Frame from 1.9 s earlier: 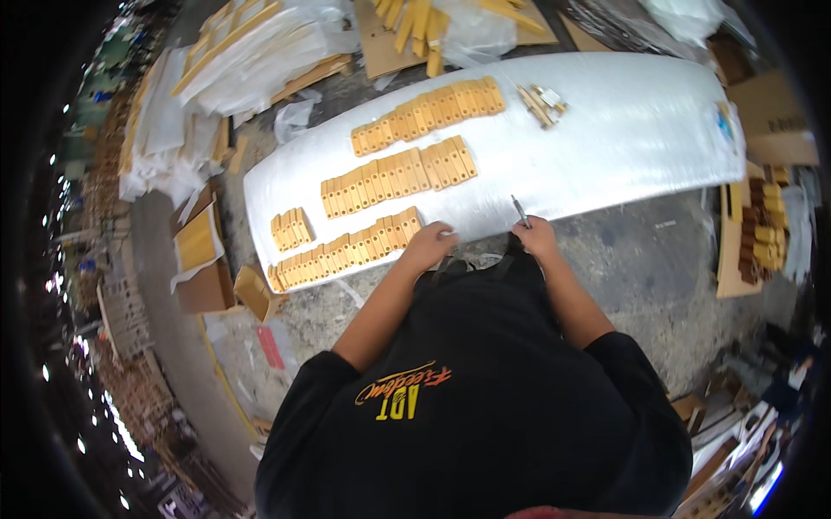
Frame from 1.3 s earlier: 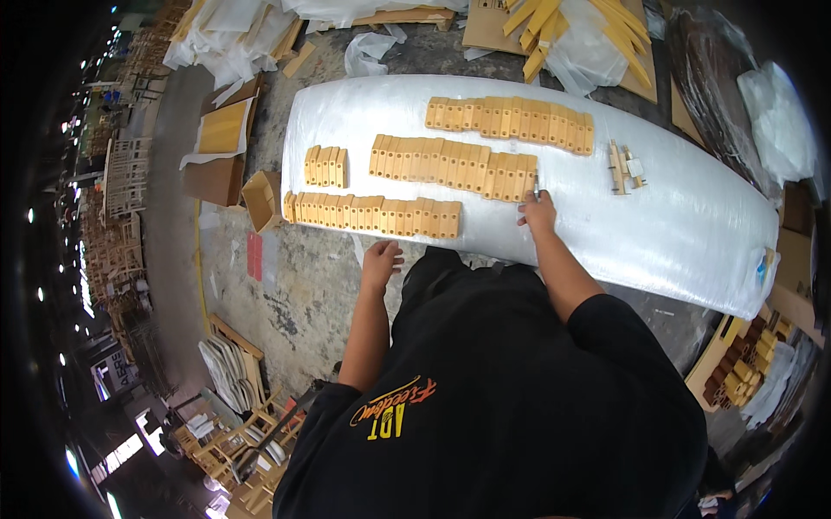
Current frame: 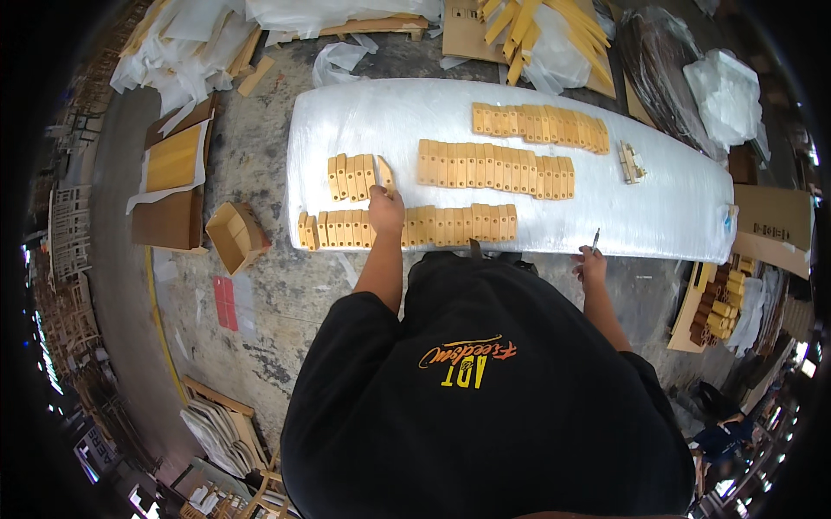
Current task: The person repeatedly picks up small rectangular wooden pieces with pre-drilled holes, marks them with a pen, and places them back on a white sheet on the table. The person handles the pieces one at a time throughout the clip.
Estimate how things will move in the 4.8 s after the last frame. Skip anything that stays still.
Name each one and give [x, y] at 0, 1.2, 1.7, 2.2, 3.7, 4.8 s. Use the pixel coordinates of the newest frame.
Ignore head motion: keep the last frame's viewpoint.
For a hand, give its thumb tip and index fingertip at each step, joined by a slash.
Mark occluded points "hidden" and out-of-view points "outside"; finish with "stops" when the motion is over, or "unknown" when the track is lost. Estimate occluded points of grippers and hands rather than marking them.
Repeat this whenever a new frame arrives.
pen-like metal tool: [595, 241] [522, 200] [549, 223] hidden hidden [554, 266]
drilled wooden piece: [384, 175] [518, 201] [538, 242] [510, 256] [512, 236] [411, 151]
left hand: [398, 189]/[382, 188] [488, 216]/[486, 187] [520, 243]/[515, 206] [508, 259]/[511, 215] [519, 252]/[513, 211] [413, 164]/[404, 162]
right hand: [582, 244]/[578, 247] [534, 211]/[531, 204] [557, 232]/[540, 236] [553, 239]/[533, 240] [520, 241]/[506, 233] [553, 266]/[552, 277]

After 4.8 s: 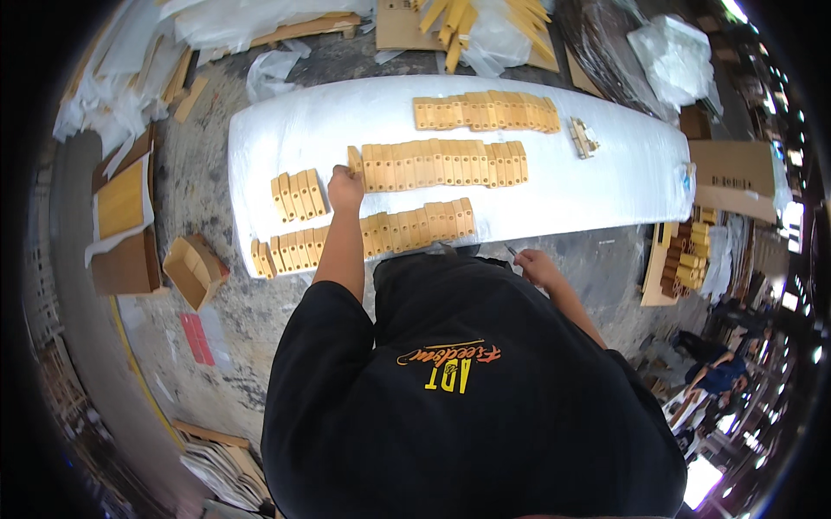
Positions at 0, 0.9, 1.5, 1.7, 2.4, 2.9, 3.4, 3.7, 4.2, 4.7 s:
pen-like metal tool: [514, 253] [538, 271] [530, 251] [503, 220] [477, 178] [526, 208] [490, 203] [469, 200] [486, 219] [472, 220]
drilled wooden piece: [355, 163] [406, 160] stops
drilled wooden piece: [316, 192] [318, 186] [343, 176] [389, 164] [491, 168] [586, 223] [568, 251] [476, 174] [521, 209] [559, 274]
left hand: [357, 169]/[347, 169] [343, 190]/[327, 186] [354, 182]/[342, 184] [384, 173]/[382, 166] [455, 189]/[450, 156] [504, 222]/[509, 172] [483, 219]/[476, 189] [413, 163]/[439, 160] [480, 200]/[477, 173] [521, 259]/[524, 214]
right hand: [514, 253]/[514, 264] [537, 272]/[532, 280] [530, 251]/[526, 259] [508, 228]/[505, 236] [490, 193]/[486, 205] [538, 211]/[514, 211] [528, 223]/[512, 216] [480, 217]/[477, 218] [494, 222]/[480, 236] [516, 249]/[507, 243]

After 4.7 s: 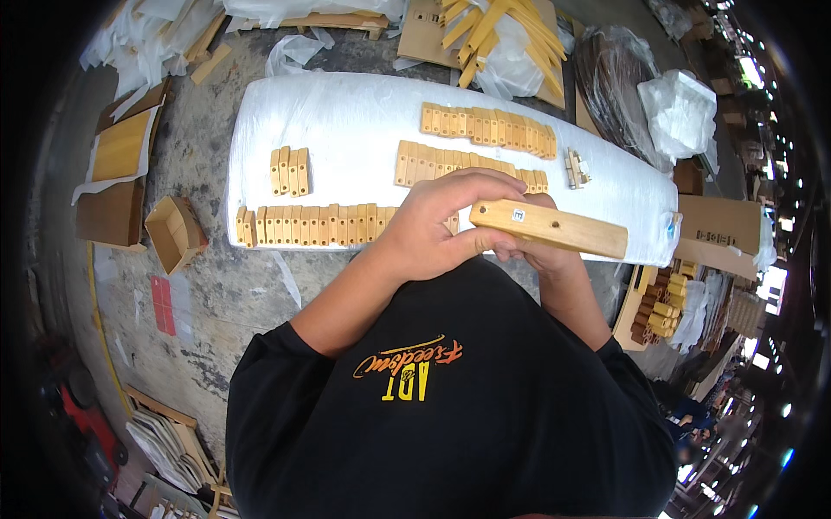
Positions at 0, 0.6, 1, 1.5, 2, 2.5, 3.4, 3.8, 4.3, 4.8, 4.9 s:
pen-like metal tool: [462, 214] [449, 218] [481, 247] [480, 232] [472, 227] [470, 193] [494, 202] [507, 206] [461, 181] [464, 204] [465, 208]
drilled wooden piece: [548, 227] [395, 137] [391, 152] stops
drilled wooden piece: [304, 171] [304, 171] [304, 171] [304, 164] [325, 160] [459, 161] [525, 185] [499, 167] [480, 121] [535, 193] [529, 186]
left hand: [507, 240]/[515, 196] [412, 152]/[392, 145] [397, 154]/[385, 150] [312, 182]/[301, 178] [344, 165]/[324, 170] [448, 189]/[444, 165] [471, 202]/[477, 159] [453, 183]/[452, 163] [436, 145]/[457, 150] [488, 206]/[487, 167] [493, 206]/[491, 161]
right hand: [502, 236]/[494, 232] [458, 224]/[462, 238] [487, 253]/[489, 261] [484, 239]/[487, 247] [478, 233]/[481, 239] [478, 205]/[475, 217] [518, 204]/[506, 200] [504, 195]/[492, 194] [469, 195]/[463, 199] [491, 208]/[479, 203] [485, 209]/[475, 206]

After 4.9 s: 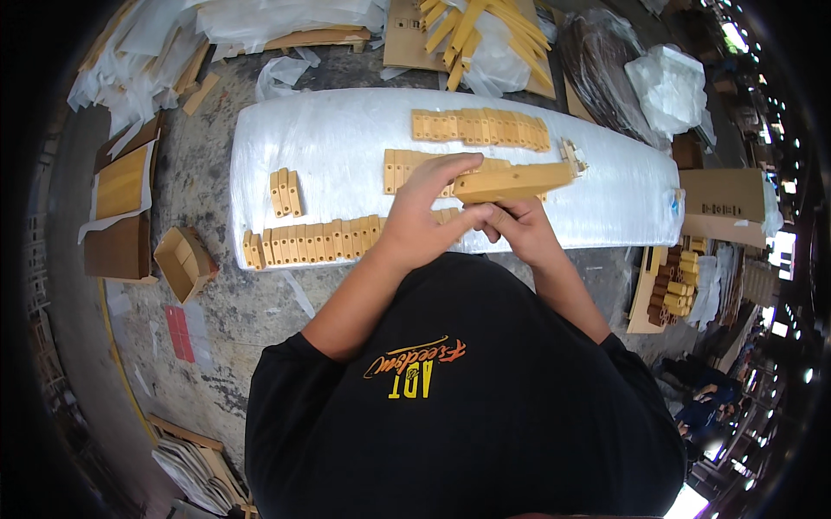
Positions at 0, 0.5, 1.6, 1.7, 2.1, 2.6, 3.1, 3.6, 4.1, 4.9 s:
pen-like metal tool: [462, 211] [467, 227] [467, 219] [469, 221] [462, 205] [468, 195] [491, 195] [510, 215] [462, 195] hidden
drilled wooden piece: [514, 182] [357, 173] [380, 168] stops
drilled wooden piece: [293, 193] [293, 193] [335, 182] [339, 181] [394, 159] [457, 177] [490, 180] [505, 179] [482, 148] [544, 232]
left hand: [485, 206]/[478, 162] [371, 175]/[361, 170] [339, 203]/[319, 197] [344, 200]/[324, 196] [394, 183]/[393, 170] [451, 201]/[452, 172] [470, 209]/[479, 165] [458, 194]/[463, 171] [453, 169]/[469, 164] [502, 246]/[517, 210]
right hand: [479, 209]/[469, 207] [473, 235]/[475, 247] [472, 227]/[476, 235] [474, 228]/[478, 237] [470, 217]/[471, 229] [475, 204]/[471, 215] [495, 202]/[485, 208] [505, 204]/[495, 200] [470, 205]/[462, 208] [507, 238]/[489, 224]

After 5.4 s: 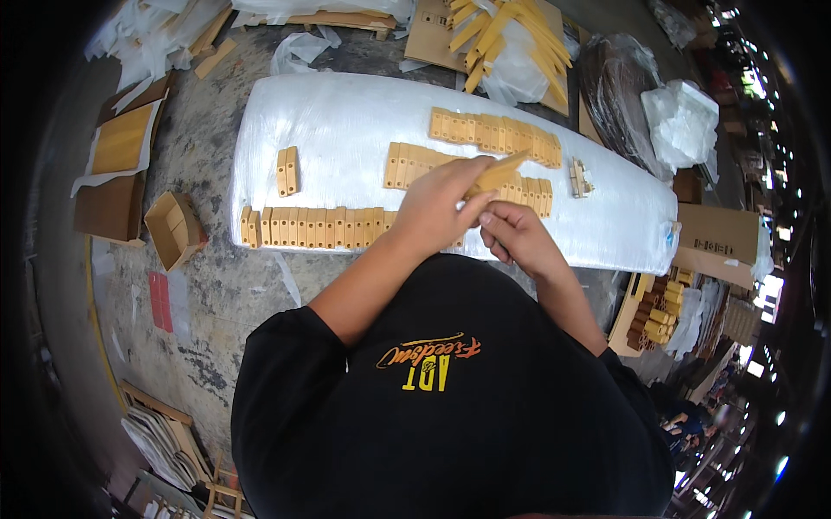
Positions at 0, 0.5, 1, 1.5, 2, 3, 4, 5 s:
pen-like metal tool: hidden [477, 233] [482, 228] [476, 225] [477, 207] [502, 200] [481, 191] [467, 206]
drilled wooden piece: [497, 174] [375, 154] [383, 161] stops
drilled wooden piece: [292, 170] [292, 170] [293, 162] [330, 164] stops
drilled wooden piece: [282, 173] [282, 173] [283, 163] [320, 155] [375, 147] [508, 187] [526, 146] [477, 158]
left hand: [481, 194]/[483, 159] [377, 161]/[371, 159] [297, 175]/[276, 173] [331, 165]/[318, 168] [381, 163]/[372, 147] [490, 209]/[502, 158] [470, 162]/[494, 161] [467, 177]/[462, 150]
right hand: [481, 221]/[477, 231] [483, 243]/[481, 250] [486, 236]/[486, 244] [481, 232]/[482, 238] [483, 217]/[481, 225] [505, 205]/[504, 205] [489, 207]/[481, 210] [471, 215]/[471, 227]

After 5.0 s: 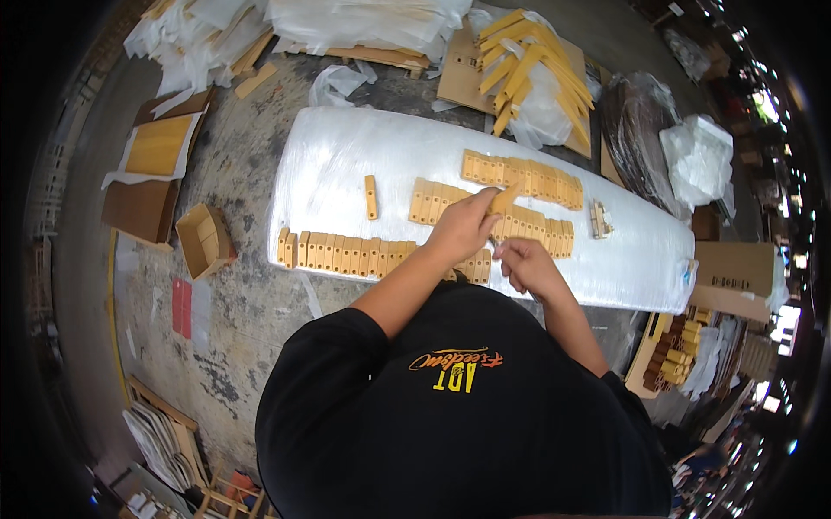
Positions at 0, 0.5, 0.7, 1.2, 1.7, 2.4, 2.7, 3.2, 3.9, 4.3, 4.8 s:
pen-like metal tool: [495, 243] [504, 262] [501, 265] [495, 247] [515, 231] [534, 224] [529, 220] [523, 213] [530, 221] [511, 249] [495, 272]
drilled wooden piece: [371, 197] [371, 197] [371, 197] [404, 179] [512, 213] [544, 209] [568, 229] [532, 177] [573, 200] [573, 225] [392, 194]
drilled wooden piece: [505, 199] [407, 191] stops
left hand: [496, 216]/[491, 191] [409, 199]/[403, 196] [401, 196]/[397, 195] [407, 195]/[396, 188] [504, 236]/[508, 216] [517, 223]/[528, 186] [520, 234]/[525, 206] [491, 171]/[498, 176] [531, 206]/[538, 205] [547, 239]/[548, 204] [402, 193]/[394, 190]
right hand: [499, 251]/[498, 263] [507, 267]/[506, 278] [504, 269]/[505, 281] [499, 253]/[499, 262] [518, 242]/[515, 249] [537, 228]/[527, 231] [562, 241]/[551, 229] [520, 226]/[520, 235] [530, 228]/[518, 232] [530, 242]/[520, 245] [498, 276]/[503, 286]

